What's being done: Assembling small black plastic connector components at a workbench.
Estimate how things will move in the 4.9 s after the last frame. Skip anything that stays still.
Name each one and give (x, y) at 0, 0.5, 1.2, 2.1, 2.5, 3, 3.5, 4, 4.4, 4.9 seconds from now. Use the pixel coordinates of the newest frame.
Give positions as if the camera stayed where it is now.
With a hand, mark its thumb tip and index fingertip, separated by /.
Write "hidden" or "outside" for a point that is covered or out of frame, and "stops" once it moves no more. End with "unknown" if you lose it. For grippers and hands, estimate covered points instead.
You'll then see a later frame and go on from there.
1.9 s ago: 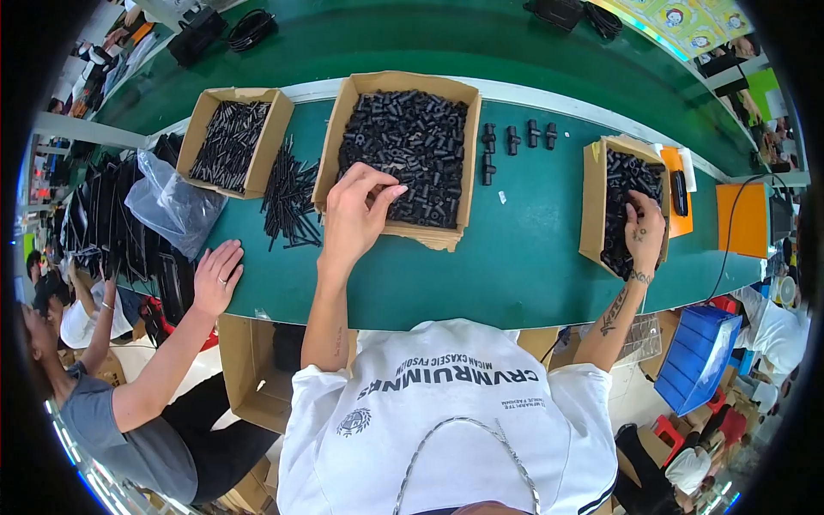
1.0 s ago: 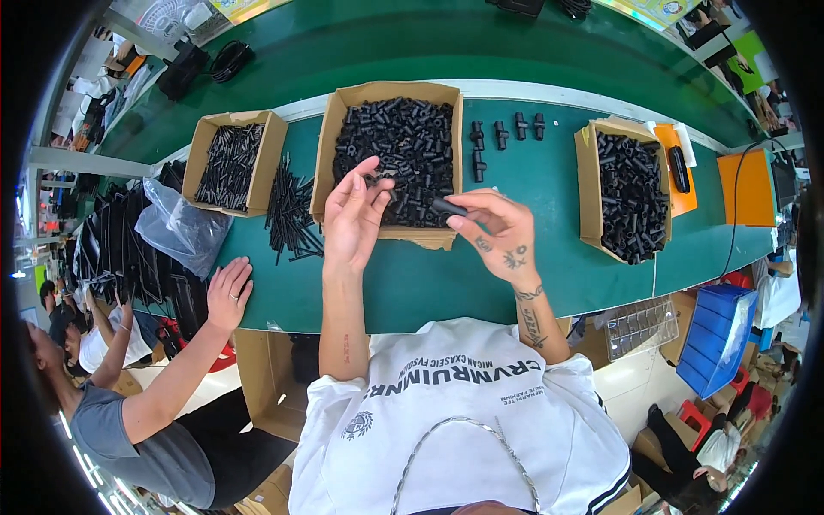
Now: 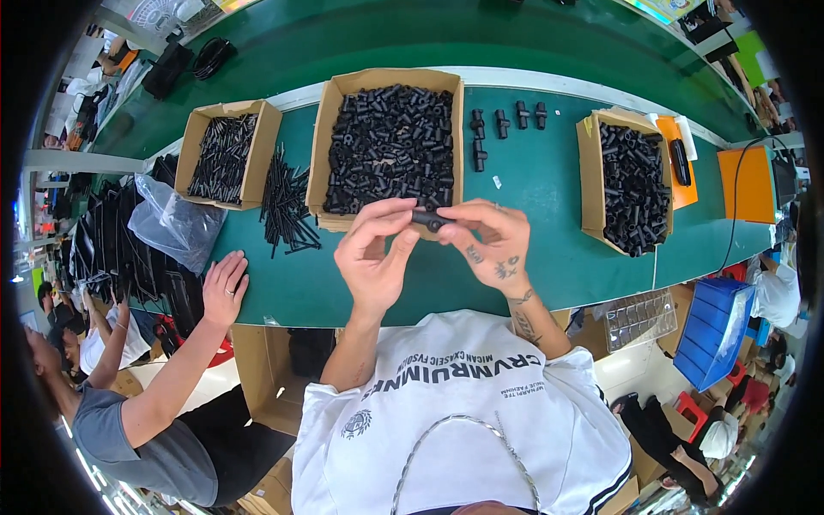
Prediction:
black plastic connector: (431, 220) (410, 227) (374, 216) (399, 228) (434, 241) (507, 162) (501, 160) stops
left hand: (414, 225)/(407, 220) (401, 238)/(393, 229) (362, 232)/(352, 218) (384, 242)/(373, 234) (415, 258)/(410, 256) (420, 223)/(415, 216) (401, 217)/(400, 215) (260, 183)/(254, 175) (224, 174)/(214, 174) (215, 172)/(214, 172)
right hand: (441, 229)/(442, 213) (419, 214)/(417, 224) (407, 186)/(399, 165) (416, 232)/(412, 210) (434, 260)/(433, 213) (511, 181)/(511, 146) (508, 181)/(508, 149) (514, 184)/(510, 151) (403, 180)/(404, 170) (285, 166)/(281, 171)

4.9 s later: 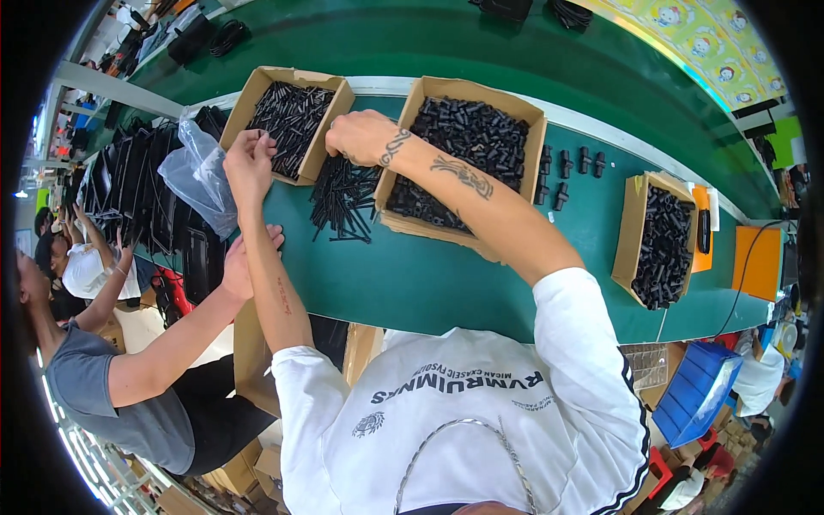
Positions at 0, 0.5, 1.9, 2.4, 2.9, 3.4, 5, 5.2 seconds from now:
left hand: (266, 137)/(264, 137) (265, 147)/(265, 137) (294, 219)/(286, 206) (271, 207)/(269, 203) (277, 206)/(277, 205) (284, 179)/(281, 176) (324, 158)/(328, 152) (329, 160)/(335, 148)
right hand: (344, 151)/(338, 154) (342, 153)/(344, 154) (302, 172)/(303, 166) (299, 152)/(303, 146) (291, 167)/(290, 156) (284, 159)/(281, 156) (367, 162)/(359, 152) (374, 143)/(370, 139)

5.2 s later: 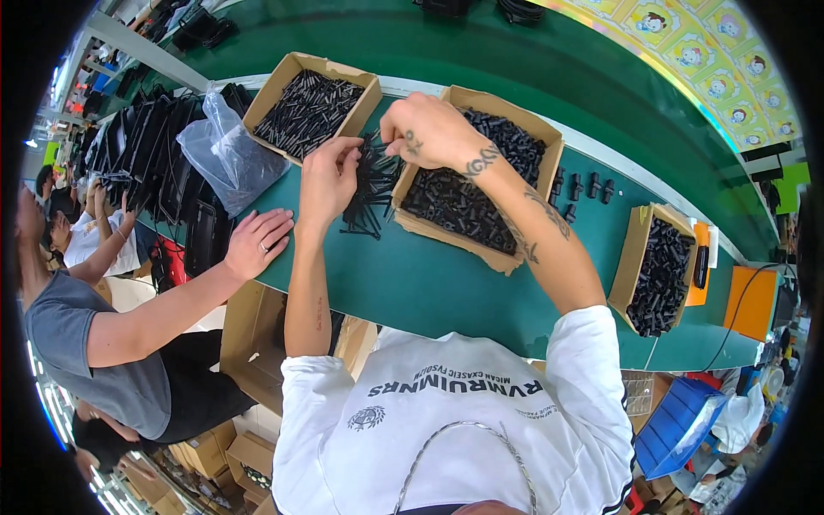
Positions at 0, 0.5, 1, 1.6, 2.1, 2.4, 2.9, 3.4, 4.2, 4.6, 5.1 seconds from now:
thin black metal pin: hidden hidden hidden hidden hidden hidden hidden (455, 232) (464, 235) (474, 243) (456, 236)
thin black rod: (384, 149) (390, 151) hidden hidden (462, 374) (475, 357) (498, 326) (521, 289) (496, 260) (485, 273) (462, 264)
left hand: (353, 153)/(360, 142) (384, 159)/(385, 143) (370, 163)/(364, 164) (409, 123)/(414, 111) (408, 129)/(414, 117) (392, 132)/(399, 116) (379, 118)/(385, 103) (446, 223)/(450, 209) (456, 245)/(457, 229) (462, 250)/(466, 236) (446, 239)/(451, 232)
right hand: (399, 143)/(396, 139) (406, 154)/(405, 148) (455, 200)/(449, 188) (476, 384)/(470, 376) (468, 392)/(463, 387) (464, 390)/(464, 386) (478, 315)/(462, 321) (492, 277)/(486, 268) (503, 267)/(506, 258) (471, 272)/(485, 261) (515, 253)/(521, 242)

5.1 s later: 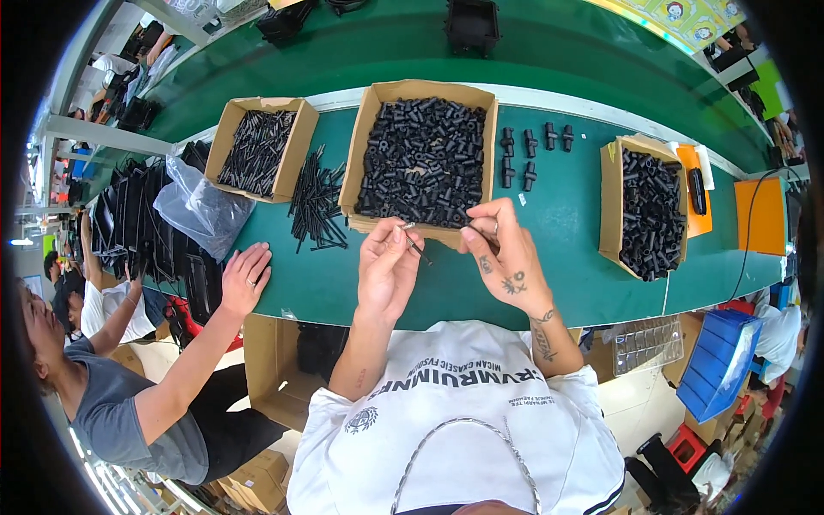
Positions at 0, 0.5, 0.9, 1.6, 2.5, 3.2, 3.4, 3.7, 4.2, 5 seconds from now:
black plastic case with green logo: (472, 26) (472, 26) (472, 26) (472, 26) (472, 26) (472, 26) (472, 26) (472, 26) (472, 26) (373, 30)
thin black metal pin: (407, 227) (409, 233) (409, 234) (395, 234) (382, 237) (413, 243) hidden hidden hidden hidden
thin black rod: (420, 252) (432, 256) (437, 256) hidden (429, 253) (432, 253) hidden hidden hidden hidden
left hand: (397, 232)/(401, 224) (403, 237)/(406, 228) (412, 241)/(407, 228) (415, 236)/(410, 226) (401, 245)/(400, 234) (429, 251)/(429, 246) (443, 274)/(443, 264) (431, 278)/(427, 270) (401, 267)/(404, 265) (236, 127)/(234, 127)
right hand: (470, 229)/(474, 216) (443, 234)/(436, 226) (442, 234)/(437, 228) (426, 256)/(426, 221) (432, 270)/(448, 252) (429, 270)/(436, 230) (424, 274)/(423, 253) (434, 268)/(432, 259) (419, 247)/(412, 238) (389, 59)/(386, 50)

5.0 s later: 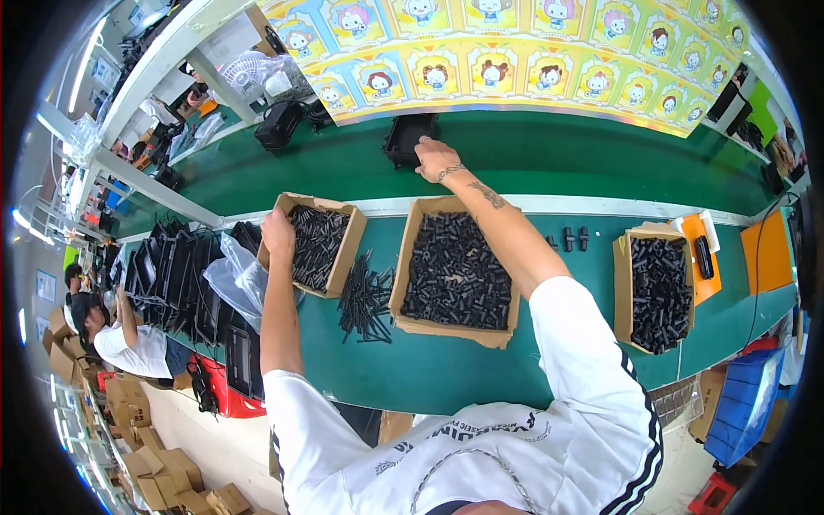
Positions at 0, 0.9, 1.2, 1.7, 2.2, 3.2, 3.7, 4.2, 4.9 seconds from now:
black plastic connector: (550, 277) (550, 277) (550, 277) (551, 277) (558, 370) (548, 365) (589, 383) (555, 164) hidden
black plastic case with green logo: (409, 139) (578, 360) (513, 374) (501, 373) (507, 364) (507, 364) (535, 379) (503, 146) hidden
left hand: (283, 217)/(281, 217) (529, 395)/(559, 360) (473, 402)/(492, 367) (484, 397)/(492, 366) (488, 387)/(499, 356) (488, 386)/(500, 356) (487, 413)/(483, 386) (449, 365)/(449, 354) (457, 379)/(451, 371)
right hand: (423, 167)/(420, 158) (615, 362)/(600, 356) (567, 331)/(578, 321) (550, 295)/(566, 280) (558, 394)/(563, 367) (554, 377)/(557, 351) (583, 405)/(595, 361) (533, 170)/(558, 160) (427, 100)/(444, 94)

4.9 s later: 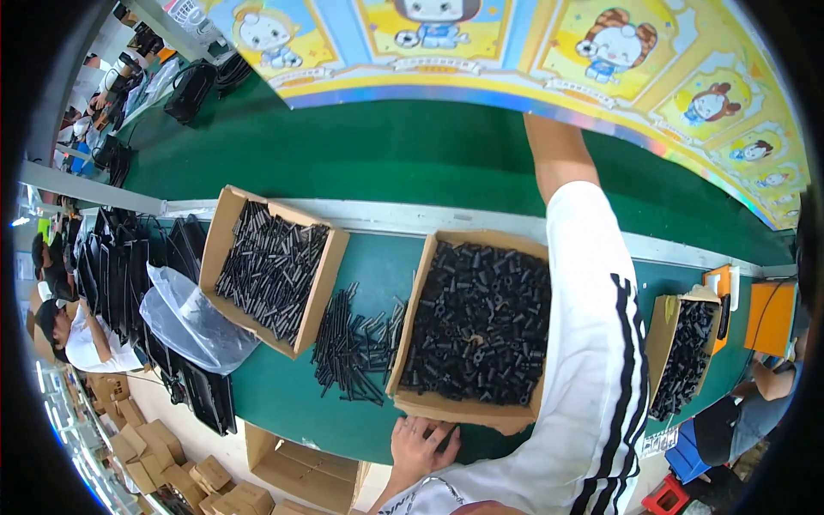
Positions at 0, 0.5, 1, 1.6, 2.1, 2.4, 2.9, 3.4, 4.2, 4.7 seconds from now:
thin black metal pin: hidden hidden hidden hidden (360, 266) (483, 340) (521, 361) (485, 404) (487, 404) (490, 399)
thin black rod: hidden hidden hidden hidden hidden hidden (379, 341) (416, 399) (457, 403) (452, 410)
left hand: (456, 431)/(451, 426) (451, 421)/(451, 417) (417, 416)/(415, 418) (351, 308)/(342, 282) (346, 277)/(342, 273) (340, 277)/(340, 274) (376, 334)/(370, 304) (389, 394)/(390, 368) (470, 402)/(462, 395) (468, 400)/(453, 403)
right hand: (448, 51)/(472, 47) (464, 148)/(464, 143) (366, 281)/(346, 259) (372, 267)/(362, 260) (379, 274)/(373, 264) (495, 342)/(480, 349) (530, 361)/(515, 361) (490, 409)/(485, 399) (500, 399)/(494, 398) (499, 399)/(495, 395)

